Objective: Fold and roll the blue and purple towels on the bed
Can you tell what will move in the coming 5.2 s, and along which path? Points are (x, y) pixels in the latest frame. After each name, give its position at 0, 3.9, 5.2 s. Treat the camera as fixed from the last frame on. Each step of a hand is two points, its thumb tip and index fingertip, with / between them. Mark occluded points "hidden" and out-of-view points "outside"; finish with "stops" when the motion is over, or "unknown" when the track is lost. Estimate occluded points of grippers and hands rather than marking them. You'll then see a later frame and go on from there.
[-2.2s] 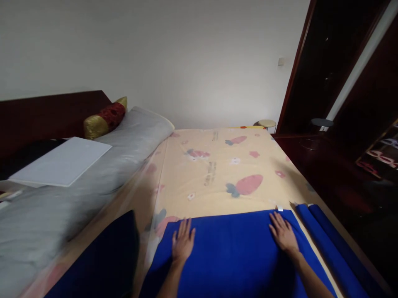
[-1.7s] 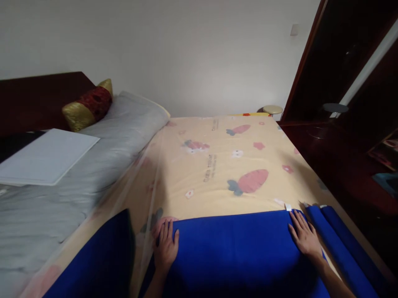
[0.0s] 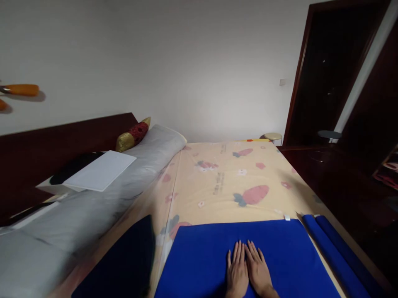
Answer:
blue towel with white tag: (244, 265) (227, 253) (238, 195)
left hand: (243, 261)/(244, 244) (200, 206)/(201, 205) (186, 211)/(186, 205)
right hand: (249, 259)/(245, 244) (275, 272)/(269, 255) (294, 203)/(289, 201)

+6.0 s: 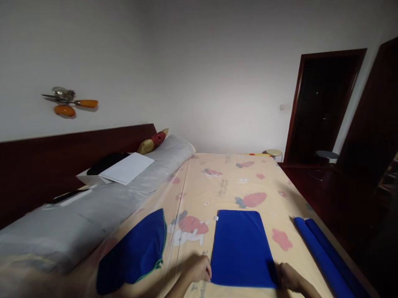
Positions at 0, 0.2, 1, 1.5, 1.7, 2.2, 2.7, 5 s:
left hand: (215, 283)/(212, 281) (221, 279)/(215, 278) (226, 266)/(223, 250) (223, 266)/(223, 251) (223, 266)/(223, 251) (236, 259)/(237, 244) (229, 227)/(229, 216) (240, 271)/(243, 256)
right hand: (285, 285)/(282, 287) (278, 286)/(275, 281) (257, 268)/(263, 253) (233, 268)/(232, 253) (251, 258)/(256, 245) (243, 260)/(238, 245) (246, 227)/(248, 218) (239, 269)/(236, 255)

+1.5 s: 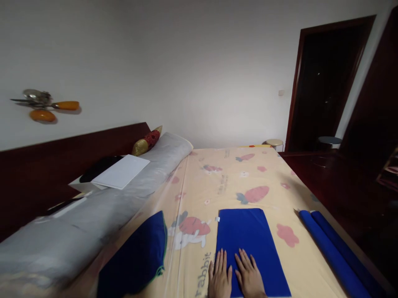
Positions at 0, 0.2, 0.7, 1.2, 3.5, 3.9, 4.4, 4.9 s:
left hand: (227, 267)/(227, 252) (227, 267)/(226, 251) (241, 258)/(241, 243) (231, 225)/(231, 214) (245, 270)/(248, 255) (222, 273)/(222, 255) outside/(234, 283) (218, 290)/(221, 287)
right hand: (237, 269)/(236, 253) (256, 257)/(261, 242) (248, 259)/(242, 244) (249, 224)/(250, 214) (244, 269)/(240, 255) (272, 269)/(274, 253) (281, 295)/(272, 282) (285, 287)/(284, 288)

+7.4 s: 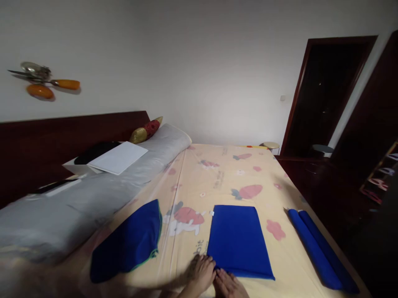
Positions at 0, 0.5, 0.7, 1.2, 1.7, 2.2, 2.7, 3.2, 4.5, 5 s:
left hand: (215, 270)/(216, 266) (217, 269)/(216, 268) (217, 270)/(218, 267) (216, 282)/(225, 271) (216, 283)/(225, 270) (212, 278)/(224, 266) (208, 272)/(218, 266) (202, 278)/(209, 274) (216, 281)/(234, 265) (230, 297)/(241, 273)
right hand: (221, 296)/(216, 277) (267, 297)/(256, 278) (271, 295)/(260, 276) (272, 275)/(266, 271) (274, 274)/(269, 272) (276, 279)/(267, 272) (276, 275)/(269, 274) (274, 284)/(269, 280) (262, 283)/(252, 272) (256, 296)/(245, 274)

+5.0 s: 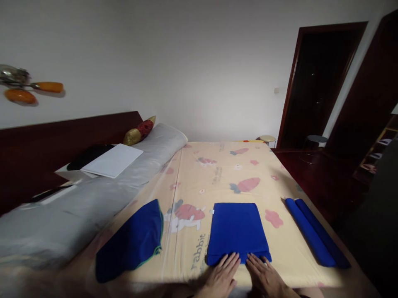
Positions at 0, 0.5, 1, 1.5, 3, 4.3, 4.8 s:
left hand: (232, 282)/(242, 260) (219, 265)/(221, 260) (214, 259)/(222, 253) (236, 267)/(244, 252) (227, 257)/(232, 248) (220, 261)/(224, 253) (217, 264)/(226, 256)
right hand: (256, 280)/(246, 261) (269, 261)/(263, 257) (266, 257)/(257, 250) (244, 264)/(237, 252) (247, 259)/(240, 250) (258, 260)/(250, 251) (257, 261)/(251, 253)

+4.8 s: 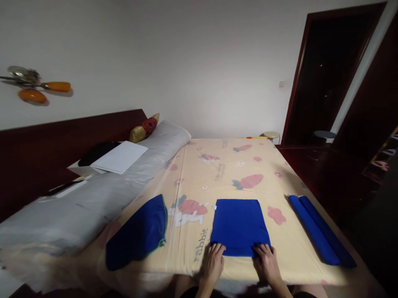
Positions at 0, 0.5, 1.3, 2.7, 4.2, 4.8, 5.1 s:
blue towel with white tag: (239, 228) (239, 226) (240, 229) (240, 227) (237, 222) stops
left hand: (219, 258)/(227, 250) (211, 253)/(215, 247) (234, 253)/(239, 241) (216, 256)/(224, 245) (219, 234)/(221, 223) (218, 240)/(224, 230) (220, 237)/(224, 229)
right hand: (258, 256)/(252, 248) (263, 244)/(261, 242) (245, 253)/(239, 241) (263, 251)/(258, 244) (257, 234)/(256, 225) (255, 237)/(252, 233) (257, 234)/(252, 231)

